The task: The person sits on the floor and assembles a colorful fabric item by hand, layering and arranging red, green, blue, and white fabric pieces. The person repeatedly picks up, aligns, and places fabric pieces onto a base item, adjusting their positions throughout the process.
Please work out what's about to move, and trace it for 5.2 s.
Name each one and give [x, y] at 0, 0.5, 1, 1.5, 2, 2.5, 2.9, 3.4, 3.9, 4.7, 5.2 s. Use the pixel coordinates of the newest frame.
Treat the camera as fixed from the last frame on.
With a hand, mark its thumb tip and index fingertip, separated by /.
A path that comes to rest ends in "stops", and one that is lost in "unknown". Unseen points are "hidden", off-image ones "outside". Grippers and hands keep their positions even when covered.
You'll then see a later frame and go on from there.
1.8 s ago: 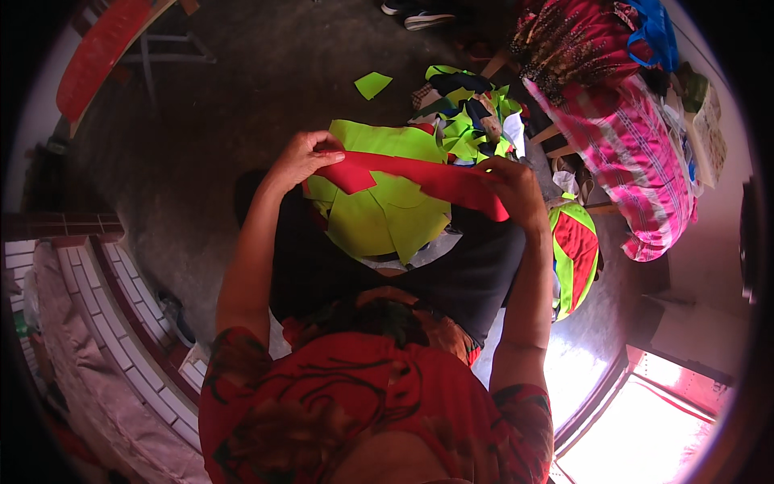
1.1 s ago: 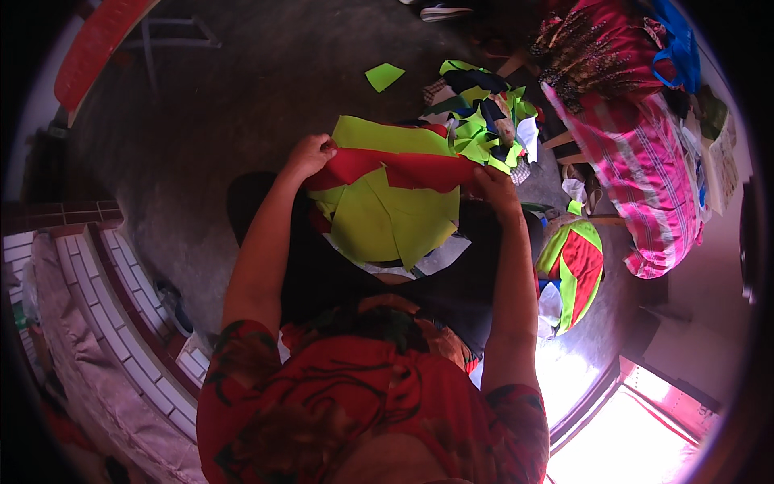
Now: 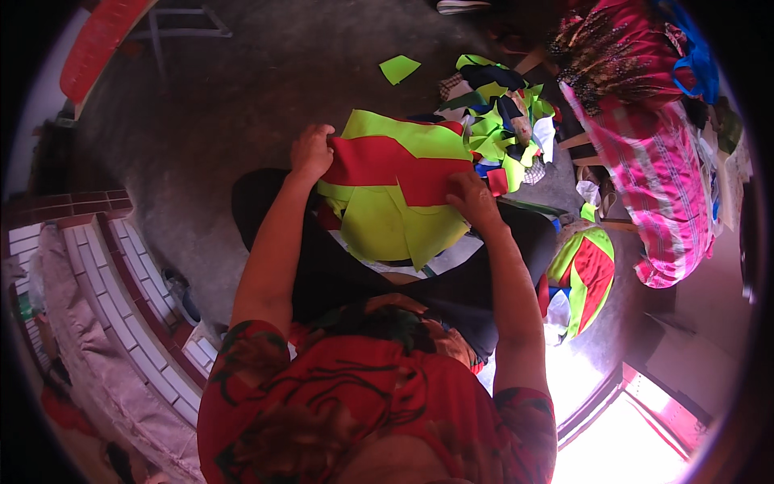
large neon green fabric piece: [576, 288] [576, 288] [576, 288] [576, 288] [576, 288] [576, 281] [574, 286] [616, 251] [458, 194] [432, 207] [432, 210]
left hand: [330, 148]/[333, 131] [338, 154]/[333, 139] [326, 144]/[323, 133] [355, 171]/[353, 156] [348, 168]/[349, 153] [347, 166]/[347, 153] [347, 165]/[347, 153] [353, 168]/[351, 156] stops

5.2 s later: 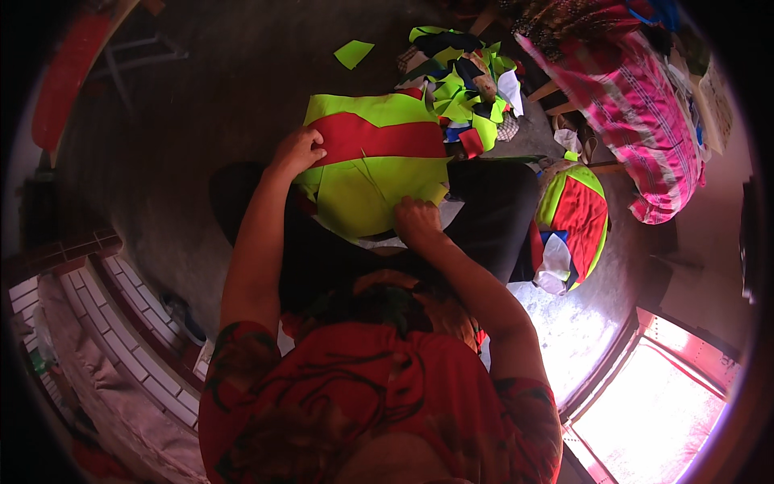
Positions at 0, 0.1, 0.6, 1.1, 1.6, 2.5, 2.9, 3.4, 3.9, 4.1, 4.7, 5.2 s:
white fabric piece: [555, 260] [555, 260] [555, 260] [555, 260] [555, 260] [555, 260] [555, 260] [555, 260] [581, 244] [615, 232] [425, 176] [394, 180]
bunch of navy and blue fabric scraps: [541, 244] [541, 244] [541, 244] [541, 244] [541, 244] [537, 263] [609, 239] [570, 213] stops
left hand: [323, 153]/[318, 143] [323, 153]/[319, 143] [322, 153]/[318, 143] [317, 152]/[313, 141] [313, 152]/[311, 141] [314, 153]/[313, 142] [314, 153]/[311, 143] [313, 155]/[310, 144] [313, 155]/[310, 144] [314, 153]/[311, 142] [392, 175]/[399, 176] [380, 181]/[377, 181]
right hand: [404, 217]/[405, 216] [407, 220]/[408, 219] [408, 227]/[411, 223] [393, 219]/[385, 182] [506, 217]/[524, 190] [531, 260]/[544, 245] [618, 241]/[634, 232] [605, 235]/[612, 229] [593, 236]/[596, 236] [623, 248]/[625, 243] [462, 172]/[440, 164] [426, 179]/[418, 183]

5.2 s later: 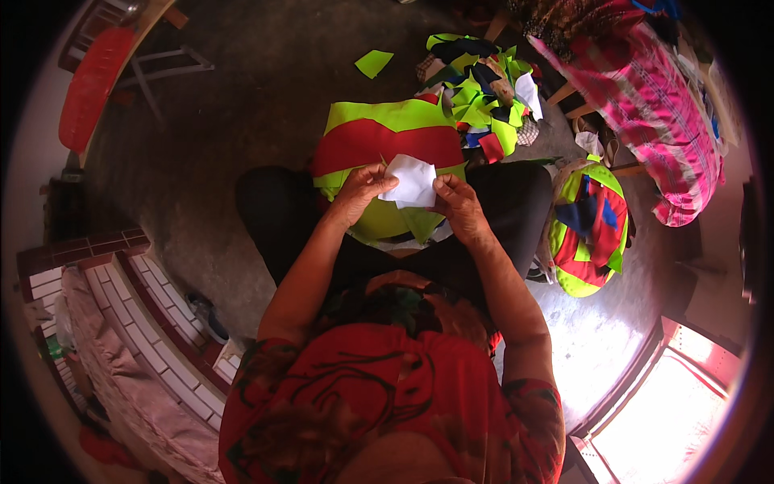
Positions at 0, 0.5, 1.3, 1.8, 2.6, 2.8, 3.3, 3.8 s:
white fabric piece: [410, 181] [401, 173] [416, 182] [386, 186] [373, 181] [370, 179] [380, 179] [353, 179]
left hand: [396, 182]/[394, 183] [382, 170]/[398, 158] [404, 187]/[405, 181] [365, 186]/[361, 179] [342, 182]/[336, 177] [338, 183]/[329, 171] [373, 186]/[380, 168] [381, 196]/[390, 180]
right hand: [440, 180]/[434, 184] [431, 186]/[412, 190] [419, 202]/[416, 192] [423, 197]/[416, 194] [407, 218]/[403, 186] [404, 219]/[402, 184] [405, 204]/[405, 176] [565, 211]/[582, 195]

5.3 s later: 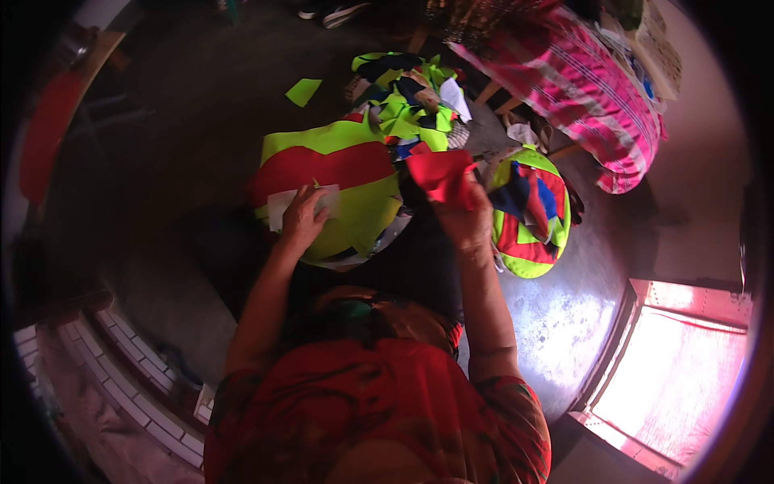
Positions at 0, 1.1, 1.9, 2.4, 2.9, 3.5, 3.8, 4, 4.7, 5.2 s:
rounded red fabric piece: [441, 175] [330, 200] [353, 207] [355, 203] [368, 202] stops
small red fabric piece: hidden hidden hidden hidden hidden hidden hidden hidden [573, 219] [511, 172]
left hand: [327, 211]/[326, 193] [324, 196]/[322, 186] [340, 216]/[332, 195] [349, 220]/[346, 189] [348, 233]/[342, 197] [349, 221]/[343, 183] [352, 237]/[354, 200] [350, 236]/[355, 200] [346, 239]/[355, 200] [351, 225]/[352, 190]
right hand: [475, 180]/[460, 158] [367, 206]/[368, 199] [389, 203]/[388, 201] [369, 208]/[369, 183] [357, 220]/[362, 193] [481, 170]/[483, 152] [524, 211]/[534, 199] [540, 204]/[545, 201] [592, 206]/[591, 207] [526, 168]/[531, 168]

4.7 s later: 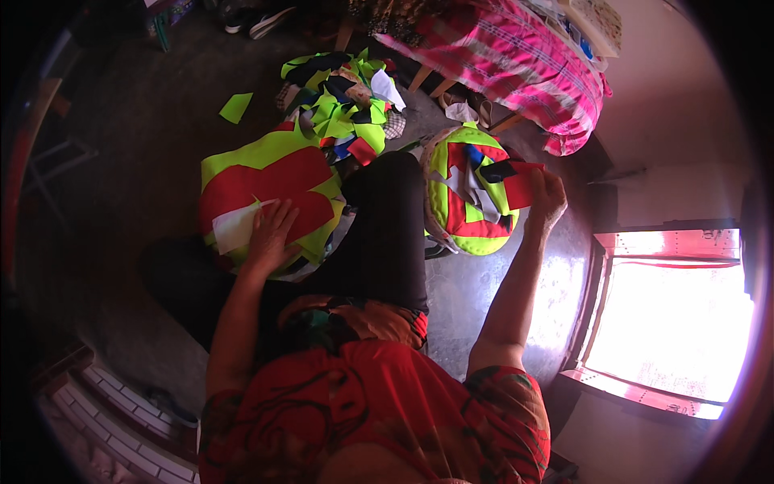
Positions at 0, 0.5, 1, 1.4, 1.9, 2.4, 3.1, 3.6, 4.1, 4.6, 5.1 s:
small red fabric piece: [521, 186] [443, 152] [273, 216] [275, 212] [268, 214] [260, 222] [258, 240] [271, 224] stops
left hand: [296, 249]/[296, 209] [297, 235]/[291, 200] [248, 202]/[256, 207] [275, 215]/[263, 206] [257, 216]/[254, 196] [242, 235]/[245, 203] [237, 239]/[241, 230] [262, 247]/[257, 239] stops
right hand: [537, 170]/[537, 171] [459, 146]/[465, 145] [290, 259]/[282, 249] [296, 235]/[295, 216] [294, 243]/[279, 228] [294, 242]/[279, 232] [300, 249]/[275, 248] [287, 242]/[271, 232] [501, 174]/[510, 165] [504, 181]/[509, 183] [519, 174]/[522, 169]

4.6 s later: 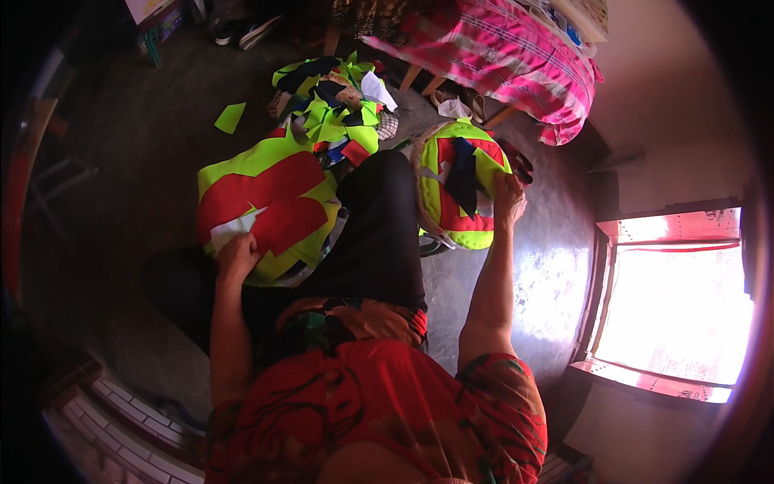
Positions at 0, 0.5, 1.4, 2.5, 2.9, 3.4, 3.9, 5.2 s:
small neon green fabric piece: [489, 172] [494, 170] [317, 191] [254, 234] [260, 243] [256, 245] [256, 238] [256, 236]
left hand: [256, 256]/[251, 249] [259, 252]/[251, 249] [276, 234]/[278, 222] [248, 237]/[232, 214] [255, 253]/[247, 223] [255, 249]/[239, 229] [243, 226]/[224, 205] [253, 231]/[249, 215]
right hand: [498, 174]/[504, 176] [513, 165]/[516, 161] [333, 183]/[325, 169] [311, 194]/[312, 179] [309, 198]/[311, 181] [291, 256]/[274, 247] [294, 270]/[278, 264] [491, 167]/[501, 161]

